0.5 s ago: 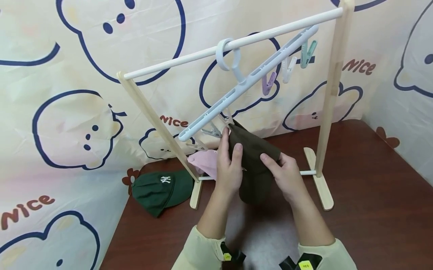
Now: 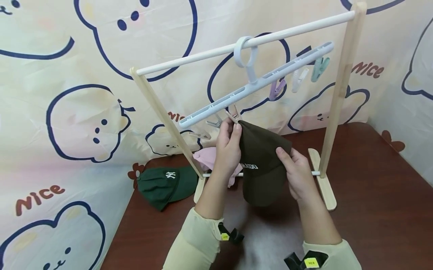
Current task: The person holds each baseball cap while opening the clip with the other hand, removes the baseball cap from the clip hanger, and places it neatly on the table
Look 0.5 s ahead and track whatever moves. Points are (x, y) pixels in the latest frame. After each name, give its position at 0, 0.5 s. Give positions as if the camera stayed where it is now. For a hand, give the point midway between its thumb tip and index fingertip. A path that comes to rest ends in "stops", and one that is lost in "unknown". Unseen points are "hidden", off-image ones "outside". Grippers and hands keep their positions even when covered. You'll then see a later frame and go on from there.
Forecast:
right hand: (271, 147) (285, 132)

